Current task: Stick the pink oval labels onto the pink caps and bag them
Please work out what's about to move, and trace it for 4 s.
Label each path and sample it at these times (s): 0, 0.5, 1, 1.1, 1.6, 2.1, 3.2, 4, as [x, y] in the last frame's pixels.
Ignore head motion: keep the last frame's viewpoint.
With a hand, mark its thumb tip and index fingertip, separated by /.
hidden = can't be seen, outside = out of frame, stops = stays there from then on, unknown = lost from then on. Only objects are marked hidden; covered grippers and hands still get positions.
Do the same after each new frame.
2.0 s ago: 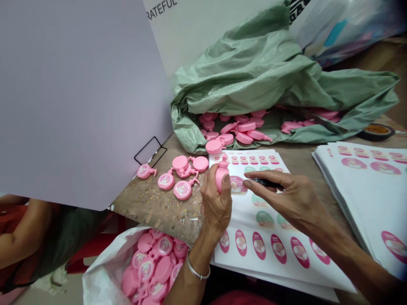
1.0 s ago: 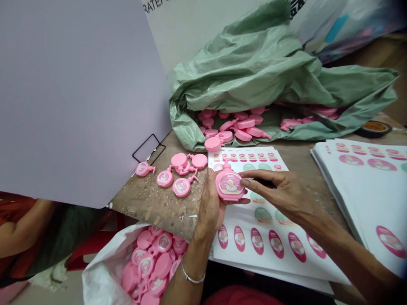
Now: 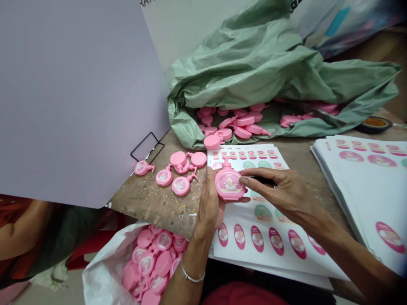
pink plastic cap: [229, 184] [230, 183] [232, 186] [230, 187] [233, 188] [239, 193] [187, 183] [164, 178]
pink plastic cap: [254, 130] [254, 130] [254, 130] [254, 130] [254, 130] [254, 130] [256, 128] [253, 201]
black craft knife: [264, 180] [266, 181] [266, 163] [262, 166] [256, 179] [254, 193] [274, 138] [274, 221]
pink oval label: [230, 183] [232, 183] [232, 187] [231, 188] [233, 189] hidden hidden [164, 177]
left hand: [210, 166]/[229, 165] [243, 185]/[232, 166] [242, 188]/[237, 175] [243, 190]/[235, 173] [245, 191]/[235, 171] [252, 198]/[246, 175] [179, 171]/[181, 174] [245, 177]/[264, 187]
right hand: [241, 179]/[237, 176] [243, 178]/[239, 175] [253, 168]/[256, 151] [253, 169]/[251, 159] [243, 182]/[248, 182] [251, 191]/[257, 188] [266, 140]/[268, 136] [280, 212]/[263, 206]

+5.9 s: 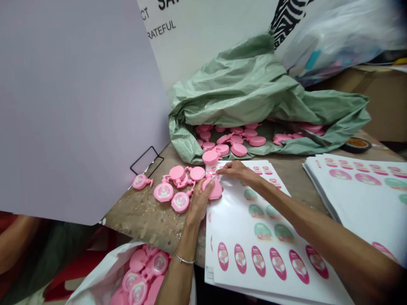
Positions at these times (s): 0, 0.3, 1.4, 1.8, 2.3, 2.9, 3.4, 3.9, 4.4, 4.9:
pink plastic cap: hidden [209, 189] [231, 205] [231, 205] [232, 207] [241, 212] [170, 178] [169, 165] stops
pink plastic cap: [238, 150] [238, 150] [238, 150] [238, 150] [238, 150] [238, 150] [239, 149] [235, 183] [247, 227] [225, 223]
black craft knife: hidden [248, 167] [262, 203] [261, 203] [261, 202] [252, 185] [247, 148] [259, 186] [313, 230] [296, 226]
white sticker sheet: [258, 219] [258, 219] [258, 219] [258, 219] [258, 219] [258, 219] [258, 219] [258, 219] [264, 219] [308, 220]
pink oval label: [213, 171] [228, 170] [231, 203] [231, 205] [232, 206] [240, 211] [168, 178] hidden hidden hidden
right hand: [216, 171]/[227, 175] [235, 165]/[234, 170] [241, 200]/[234, 192] [242, 201]/[235, 194] [242, 200]/[236, 195] [238, 194]/[243, 168] [239, 154]/[245, 146] [242, 181]/[241, 183] [305, 232]/[312, 231] unknown

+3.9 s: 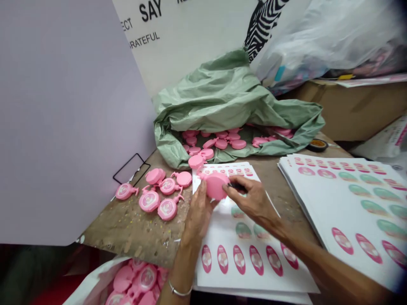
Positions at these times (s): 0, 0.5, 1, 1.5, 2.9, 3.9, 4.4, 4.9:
pink plastic cap: [216, 186] [229, 227] [209, 225] [210, 226] [210, 229] [210, 226] stops
black craft knife: [238, 186] [287, 223] [273, 221] [257, 219] [234, 217] [239, 221] stops
white sticker sheet: [242, 219] [246, 217] [275, 215] [341, 210] stops
pink oval label: hidden hidden [218, 206] hidden hidden [215, 226] stops
left hand: [207, 182]/[214, 178] [230, 216]/[226, 213] [211, 213]/[209, 207] [214, 216]/[210, 211] [215, 219]/[209, 212] [195, 209]/[206, 205] [194, 207]/[210, 204] unknown
right hand: [222, 183]/[223, 185] [280, 226]/[286, 223] unknown

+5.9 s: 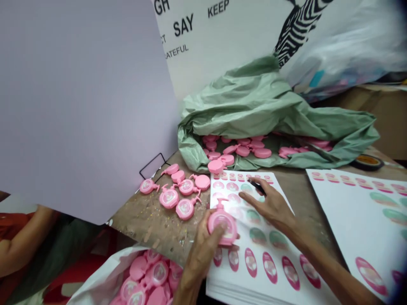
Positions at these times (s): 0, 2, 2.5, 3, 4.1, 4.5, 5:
pink plastic cap: [222, 227] [207, 189] stops
pink plastic cap: [216, 166] [215, 202] [215, 202] [214, 202] [242, 215] [250, 214] [253, 216]
black craft knife: [257, 186] [230, 220] [237, 219] [246, 217] [294, 211] [300, 222] [292, 222]
pink oval label: [222, 226] hidden hidden hidden [208, 188] stops
pink oval label: hidden [218, 225] [220, 223] [228, 214] [266, 205] [266, 214] [259, 218]
left hand: [223, 218]/[221, 211] [220, 198]/[219, 194] unknown
right hand: [237, 192]/[244, 180] [225, 220]/[229, 220] [228, 221]/[228, 222] [235, 213]/[237, 215] [275, 204]/[283, 205] [273, 213]/[269, 202] [267, 216]/[264, 206]

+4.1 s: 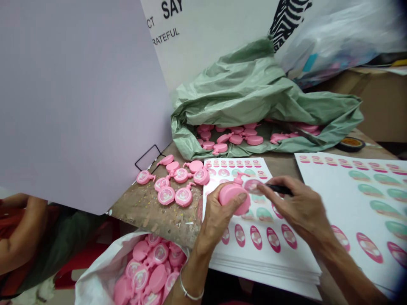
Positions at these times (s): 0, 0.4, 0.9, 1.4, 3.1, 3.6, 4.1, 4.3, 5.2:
pink plastic cap: [233, 197] [242, 196] [243, 198] [242, 198] [240, 197] [243, 204] [238, 201] [239, 202] [242, 203]
black craft knife: [279, 189] [285, 197] [277, 197] [272, 196] [266, 194] [256, 185] [262, 186] [265, 188] [281, 182]
pink oval label: [254, 186] [253, 194] [246, 197] [244, 197] [241, 195] [243, 202] [238, 200] [240, 200] [242, 202]
left hand: [241, 193]/[238, 185] [223, 179]/[245, 182] [223, 180]/[249, 184] [221, 180]/[246, 181] [252, 197]/[248, 184] [227, 186]/[242, 188] [248, 201]/[240, 188] [250, 200]/[242, 187] [252, 199]/[247, 193]
right hand: [262, 184]/[270, 185] [259, 192]/[257, 183] [253, 194]/[252, 187] [252, 194]/[249, 186] [249, 194]/[247, 186] [239, 192]/[245, 173] [257, 190]/[256, 189] [257, 192]/[256, 189] [263, 192]/[263, 178]

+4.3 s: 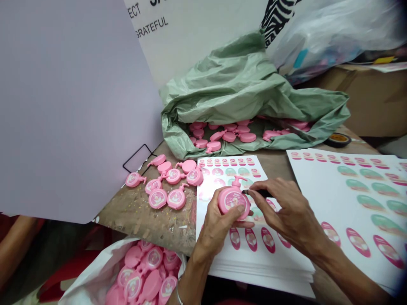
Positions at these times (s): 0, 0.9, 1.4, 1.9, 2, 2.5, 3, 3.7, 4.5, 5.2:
pink plastic cap: [233, 203] [236, 204] [237, 207] [239, 206] [240, 208] [239, 211] [219, 198] [188, 193] hidden hidden
pink plastic cap: [133, 180] [133, 180] [133, 180] [133, 180] [133, 180] [133, 180] [133, 180] [123, 180] hidden hidden
pink plastic cap: [189, 166] [189, 166] [189, 166] [189, 166] [189, 166] [189, 166] [189, 166] [189, 166] [189, 166] [173, 170]
black craft knife: [261, 193] [275, 186] [253, 197] [267, 181] [269, 180] [258, 179] [248, 174] [218, 166] stops
pink oval label: [234, 202] [236, 203] [237, 206] [239, 205] [241, 207] [239, 209] [220, 197] [188, 193] hidden hidden
left hand: [244, 204]/[236, 188] [247, 202]/[241, 194] [249, 206]/[243, 196] [248, 207]/[247, 198] [245, 206]/[246, 201] [237, 206]/[242, 199] [224, 190]/[223, 191] [143, 179]/[146, 176] [76, 284]/[105, 276] unknown
right hand: [251, 194]/[250, 191] [257, 194]/[257, 179] [244, 199]/[243, 201] [252, 186]/[250, 167] [247, 195]/[253, 162] [241, 183]/[241, 181] [244, 175]/[240, 166] [211, 167]/[210, 162] [111, 303]/[106, 287] [158, 173]/[163, 162]

